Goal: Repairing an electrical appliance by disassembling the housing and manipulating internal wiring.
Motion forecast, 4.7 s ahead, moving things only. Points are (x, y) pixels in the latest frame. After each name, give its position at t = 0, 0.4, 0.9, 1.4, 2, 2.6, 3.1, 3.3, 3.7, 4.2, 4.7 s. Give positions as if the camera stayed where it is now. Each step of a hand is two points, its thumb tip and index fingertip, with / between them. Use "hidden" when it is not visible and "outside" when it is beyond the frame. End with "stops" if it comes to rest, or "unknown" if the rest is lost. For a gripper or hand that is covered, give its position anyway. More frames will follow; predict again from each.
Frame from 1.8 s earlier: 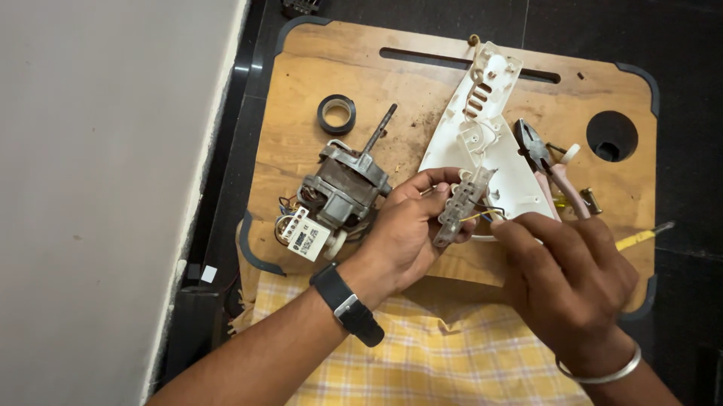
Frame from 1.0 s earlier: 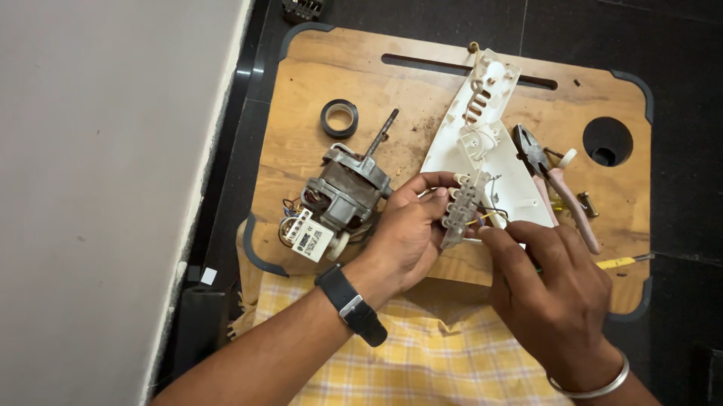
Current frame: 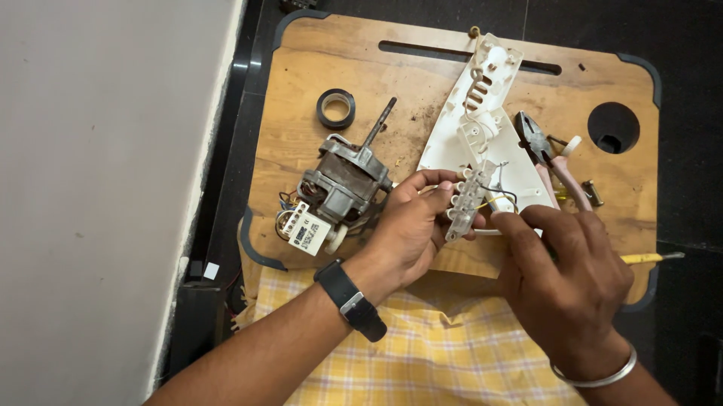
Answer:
clear push-button switch block with wires: (468, 202) (470, 199) (472, 194) (466, 200) (466, 201) (477, 199) (491, 198) (493, 198) (499, 189) (498, 193) (490, 207)
green-handled screwdriver: (612, 261) (632, 260) (555, 244) (616, 246) (544, 258) (559, 248) (586, 237) (584, 239) (580, 234) (586, 237) (570, 250)
white plastic housing cover: (511, 178) (511, 178) (511, 178) (511, 178) (511, 178) (511, 178) (502, 195) (498, 197) (485, 193) (485, 196) (501, 191)
left hand: (449, 181)/(458, 178) (449, 180)/(451, 174) (456, 183)/(454, 169) (446, 181)/(448, 175) (449, 180)/(455, 175) (456, 181)/(461, 176) (478, 194)/(464, 170) (483, 201)/(466, 170) (496, 227)/(482, 179) (502, 226)/(486, 182) (466, 200)/(473, 178)
right hand: (516, 227)/(503, 217) (516, 228)/(509, 217) (513, 222)/(514, 213) (497, 231)/(501, 226) (503, 220)/(511, 216) (515, 207)/(521, 200) (539, 197)/(540, 196) (532, 202)/(536, 196) (528, 201)/(536, 195) (526, 203)/(538, 197) (508, 211)/(521, 205)

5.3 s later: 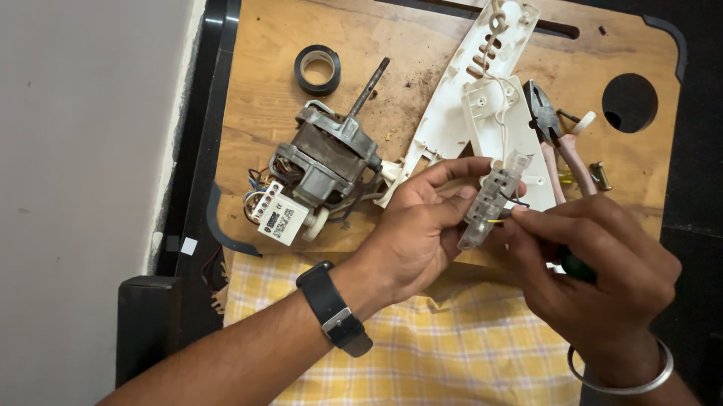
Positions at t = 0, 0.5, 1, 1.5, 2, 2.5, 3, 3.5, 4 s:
clear push-button switch block with wires: (493, 201) (497, 199) (500, 197) (510, 191) (493, 192) (464, 182) stops
green-handled screwdriver: (577, 265) (577, 267) (576, 265) (572, 259) (590, 254) (639, 217) (610, 203) (629, 185) (629, 185)
small translucent yellow screwdriver: (568, 180) (568, 180) (568, 180) (568, 180) (568, 180) (568, 180) (570, 188) (572, 195) (573, 202)
white plastic housing cover: (515, 171) (515, 171) (515, 171) (515, 171) (515, 174) (514, 205) (514, 205) (514, 205) (493, 220)
pink-handled pliers: (555, 136) (555, 136) (555, 136) (555, 136) (555, 136) (555, 136) (555, 136) (555, 136) (545, 160)
left hand: (473, 186)/(493, 166) (479, 189)/(486, 159) (479, 189)/(485, 155) (489, 194)/(490, 154) (481, 192)/(478, 156) (452, 173)/(450, 148) (446, 181)/(443, 155) stops
right hand: (507, 222)/(527, 212) (510, 220)/(531, 213) (517, 220)/(532, 217) (526, 212)/(536, 208) (514, 210)/(536, 195) (618, 143)/(626, 124) (606, 146)/(614, 122) (552, 198)/(554, 184) (592, 206)/(606, 202)

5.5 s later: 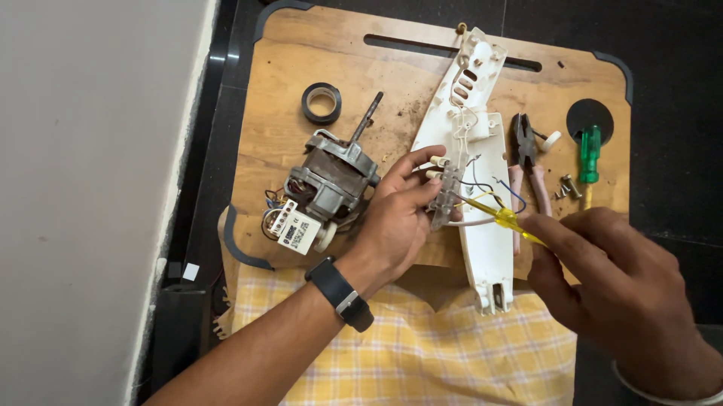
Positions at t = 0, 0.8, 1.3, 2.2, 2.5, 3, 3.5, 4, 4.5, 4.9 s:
clear push-button switch block with wires: (446, 189) (440, 186) (440, 183) (441, 196) (441, 191) (444, 192) (448, 190) (448, 188) (447, 175) (448, 173)
small translucent yellow screwdriver: (506, 219) (490, 207) (497, 218) (543, 190) (524, 191) (510, 202) (510, 200) (509, 196) (500, 187) (500, 194)
left hand: (435, 182)/(445, 151) (448, 181)/(442, 154) (451, 182)/(444, 153) (432, 158)/(450, 158) (431, 159)/(448, 161) (430, 158)/(449, 158) (436, 156)/(454, 155) (444, 155)/(452, 151) stops
right hand: (541, 250)/(536, 216) (501, 245)/(495, 208) (511, 258)/(491, 219) (493, 199)/(498, 188) (482, 195)/(487, 187) (474, 196)/(481, 187) (472, 192)/(481, 187) (479, 188)/(486, 183) (460, 188)/(469, 181) (462, 180)/(473, 188)

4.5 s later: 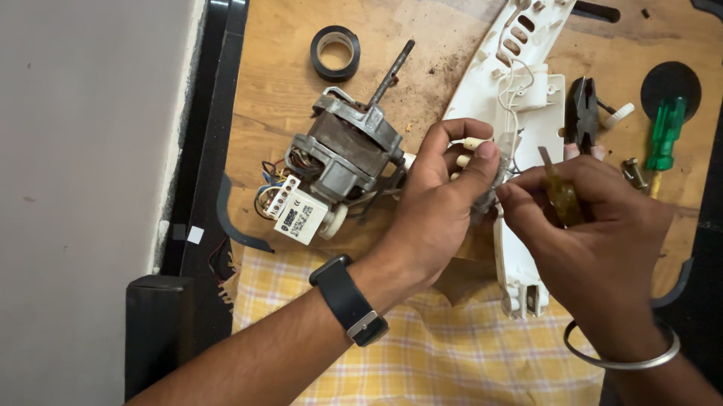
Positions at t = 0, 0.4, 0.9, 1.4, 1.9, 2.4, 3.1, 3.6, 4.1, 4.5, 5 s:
small translucent yellow screwdriver: (560, 194) (562, 206) (546, 200) (544, 208) (546, 195) (549, 194) (516, 209) (553, 182) (536, 188) (541, 187) (547, 187)
left hand: (492, 147)/(491, 133) (494, 150)/(494, 138) (493, 145)/(481, 132) (508, 152)/(486, 135) (506, 154)/(491, 139) (508, 156)/(492, 142) (506, 161)/(490, 143) (497, 150)/(483, 132) (497, 154)/(482, 135) (489, 151)/(474, 134) (490, 153)/(475, 135)
right hand: (506, 188)/(519, 181) (511, 182)/(526, 193) (509, 184)/(522, 183) (511, 199)/(525, 194) (528, 186)/(531, 180) (519, 199)/(534, 190) (514, 199)/(520, 192) (519, 198)/(525, 175) (517, 187)/(532, 188) (506, 184)/(516, 186) (510, 188)/(513, 193)

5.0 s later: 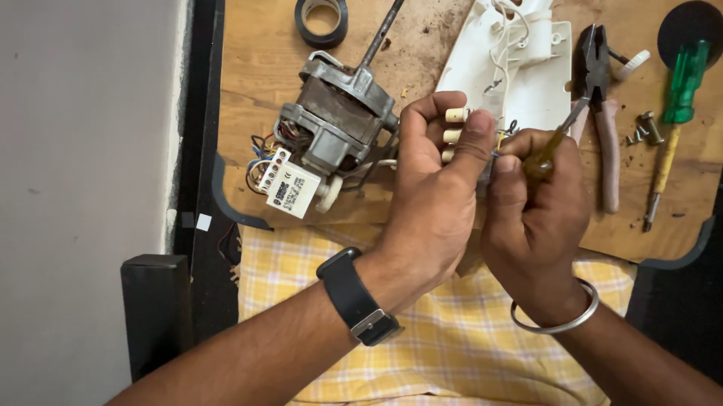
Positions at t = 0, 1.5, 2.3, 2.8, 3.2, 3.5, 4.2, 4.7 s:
clear push-button switch block with wires: (473, 140) (476, 160) (472, 147) (471, 139) (466, 142) (482, 150) (485, 157) (490, 158)
small translucent yellow screwdriver: (548, 151) (543, 172) (526, 152) (527, 154) (528, 159) (557, 161) (570, 141) (583, 137)
left hand: (481, 117)/(467, 101) (473, 114)/(470, 108) (482, 118)/(468, 105) (488, 117)/(473, 94) (484, 113)/(470, 95) (467, 110)/(475, 97) (479, 110)/(497, 110) (482, 110)/(509, 116)
right hand: (507, 156)/(511, 161) (511, 173)/(514, 152) (505, 162)/(519, 156) (506, 163)/(514, 156) (506, 160)/(516, 155) (514, 161)/(520, 145) (521, 150)/(526, 137) (535, 150)/(538, 137)

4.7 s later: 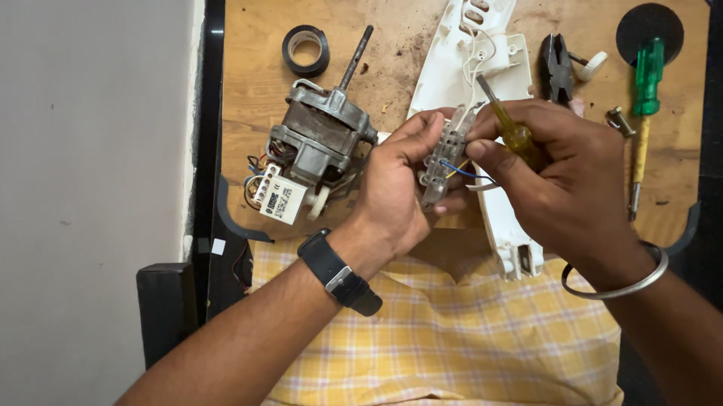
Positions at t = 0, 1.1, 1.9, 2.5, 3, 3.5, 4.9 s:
clear push-button switch block with wires: (445, 157) (449, 127) (465, 135) (478, 128) (479, 122) (476, 115) (447, 144)
small translucent yellow screwdriver: (512, 130) (568, 101) (563, 122) (569, 105) (564, 97) (563, 92) (496, 163)
left hand: (431, 116)/(456, 119) (444, 149)/(452, 86) (460, 149)/(457, 124) (492, 153)/(488, 99) (490, 141)/(480, 98) (486, 138)/(476, 92) (461, 143)/(458, 141)
right hand: (473, 145)/(475, 134) (511, 123)/(500, 109) (496, 146)/(498, 111) (506, 134)/(504, 112) (507, 127)/(497, 106) (509, 117)/(495, 101) (474, 164)/(465, 132)

